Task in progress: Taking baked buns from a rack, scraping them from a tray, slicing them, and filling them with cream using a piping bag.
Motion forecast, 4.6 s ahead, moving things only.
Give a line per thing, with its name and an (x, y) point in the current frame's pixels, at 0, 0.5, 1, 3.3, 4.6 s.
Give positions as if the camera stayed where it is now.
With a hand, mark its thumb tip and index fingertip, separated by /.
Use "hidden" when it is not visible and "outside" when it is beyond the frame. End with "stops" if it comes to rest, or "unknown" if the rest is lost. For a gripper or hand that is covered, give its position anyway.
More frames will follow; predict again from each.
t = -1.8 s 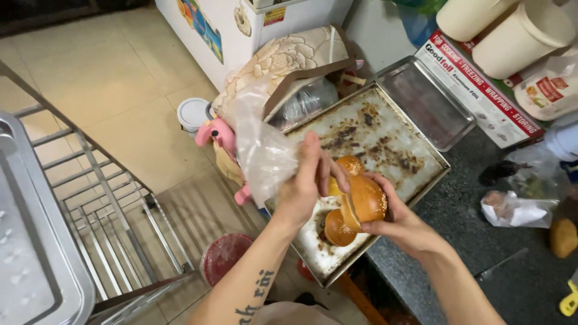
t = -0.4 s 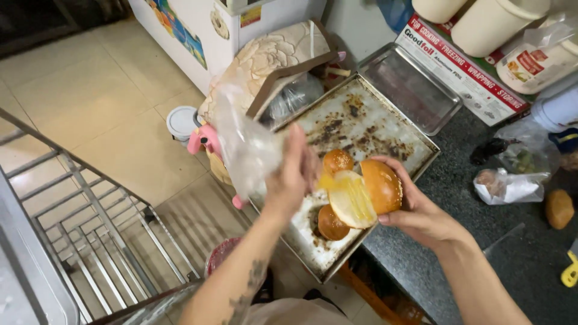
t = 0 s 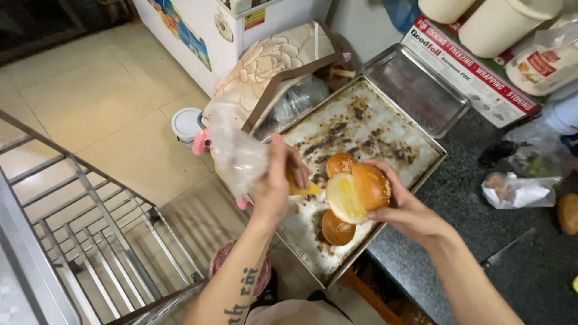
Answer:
clear piping bag with yellow cream: (253, 167) (181, 180) (171, 185) (284, 176) (175, 195)
round sesame bun: (359, 192) (297, 187) stops
round sesame bun: (340, 166) (340, 166) (341, 162) (382, 216) (342, 165)
left hand: (269, 135)/(299, 171) (182, 154)/(218, 171) (178, 155)/(210, 172) (325, 158)/(340, 195) (178, 162)/(213, 170)
right hand: (362, 219)/(362, 164) (286, 200)/(305, 172) (328, 172)/(355, 150) (394, 238)/(387, 181) (340, 170)/(370, 151)

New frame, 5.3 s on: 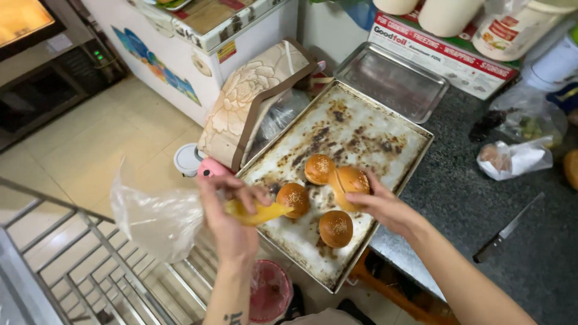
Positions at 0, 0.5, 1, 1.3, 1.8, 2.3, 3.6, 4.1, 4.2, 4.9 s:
clear piping bag with yellow cream: (191, 215) (246, 199) (291, 197) (277, 198) (270, 197) (260, 191) (203, 212) (231, 208) (243, 203) (277, 203)
round sesame bun: (350, 188) (350, 210) (353, 202) (351, 202) (353, 203) (354, 203) (347, 183) stops
round sesame bun: (335, 228) (335, 228) (335, 228) (335, 228) (335, 228) (335, 228) (333, 217) (341, 214) (343, 215) (345, 217)
left hand: (190, 184)/(235, 182) (263, 176)/(307, 184) (319, 178)/(342, 202) (301, 171)/(326, 198) (305, 174)/(324, 201) (279, 163)/(305, 190) (204, 186)/(239, 186) (243, 177)/(289, 179) (259, 178)/(302, 182) (301, 183)/(331, 193)
right hand: (345, 196)/(352, 170) (355, 227)/(348, 183) (354, 215)/(346, 170) (359, 217)/(348, 173) (363, 219)/(349, 171) (364, 215)/(356, 172) (317, 231)/(341, 198) (339, 230)/(338, 187) stops

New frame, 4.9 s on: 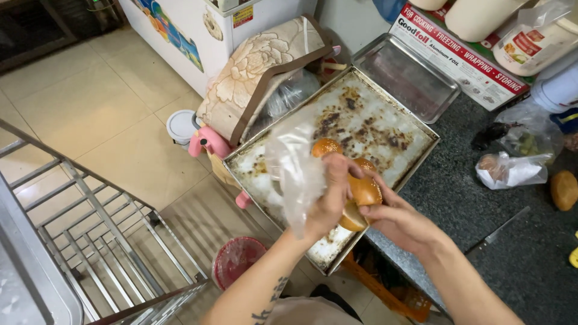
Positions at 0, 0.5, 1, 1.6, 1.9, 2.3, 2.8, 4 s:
clear piping bag with yellow cream: (303, 176) (289, 160) (312, 189) (293, 186) (273, 168) (234, 169) (245, 166) (543, 234)
round sesame bun: (361, 200) (359, 196) (370, 193) (371, 195) (364, 200) (337, 204) stops
left hand: (334, 158)/(358, 174) (326, 142)/(344, 168) (348, 168)/(358, 192) (327, 164)/(342, 187) (301, 143)/(321, 167) (226, 141)/(260, 146) (239, 135)/(265, 146) (550, 257)/(533, 201)
right hand: (359, 210)/(358, 167) (365, 210)/(360, 161) (369, 210)/(365, 162) (372, 214)/(368, 164) (364, 214)/(362, 168) (324, 210)/(346, 187) (336, 203)/(333, 190) (505, 270)/(500, 244)

